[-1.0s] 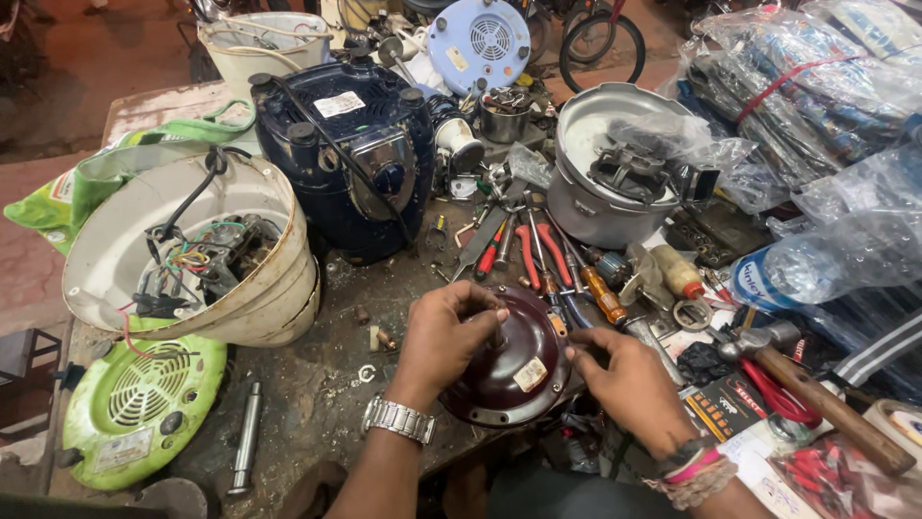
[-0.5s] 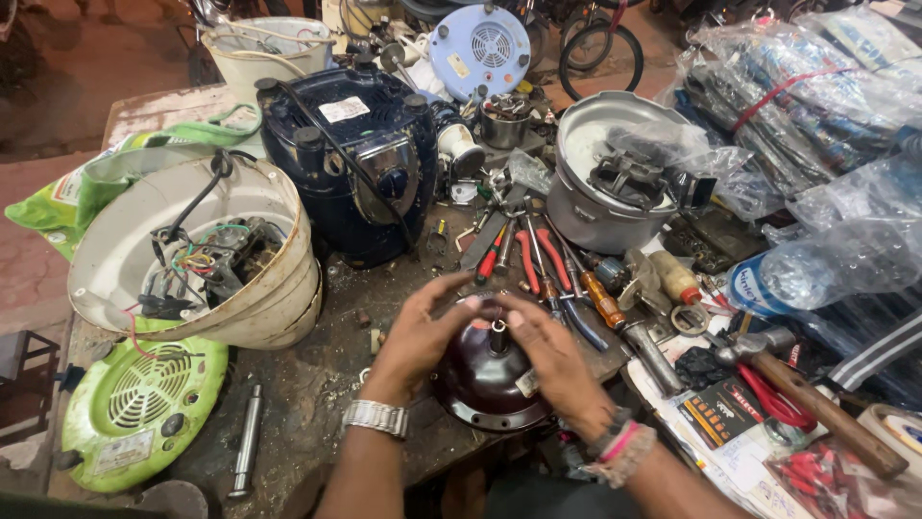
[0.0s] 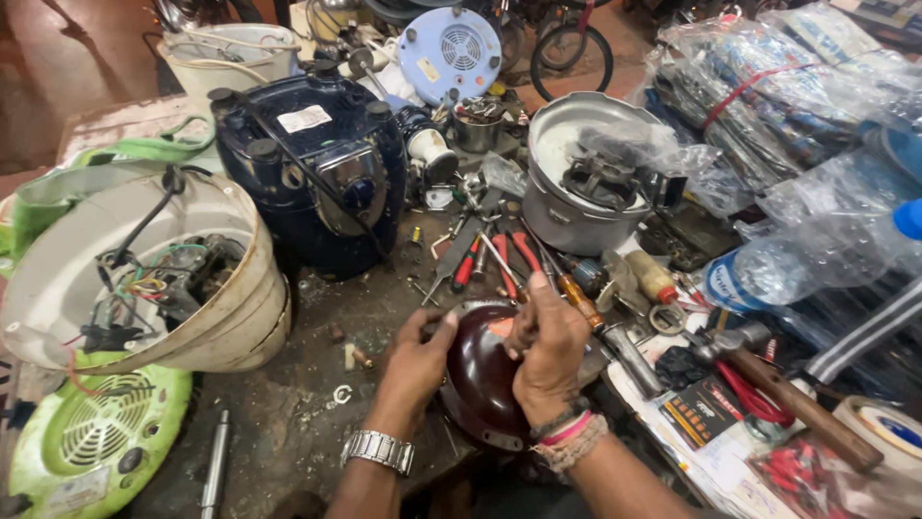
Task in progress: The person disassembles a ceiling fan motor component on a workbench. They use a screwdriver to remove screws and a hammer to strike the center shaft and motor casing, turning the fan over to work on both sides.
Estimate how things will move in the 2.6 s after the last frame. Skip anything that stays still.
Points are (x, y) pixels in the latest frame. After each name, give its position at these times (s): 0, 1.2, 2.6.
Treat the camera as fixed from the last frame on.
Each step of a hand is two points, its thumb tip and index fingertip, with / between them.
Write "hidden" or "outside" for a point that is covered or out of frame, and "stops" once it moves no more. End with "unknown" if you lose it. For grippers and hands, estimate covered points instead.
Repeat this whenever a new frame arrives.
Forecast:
maroon ceiling fan motor: (493, 375) (494, 398) (469, 367)
left hand: (447, 323)/(442, 321) (459, 322)/(473, 317) (410, 311)/(421, 315)
right hand: (543, 284)/(534, 332) (518, 327)/(513, 357) (582, 309)/(585, 305)

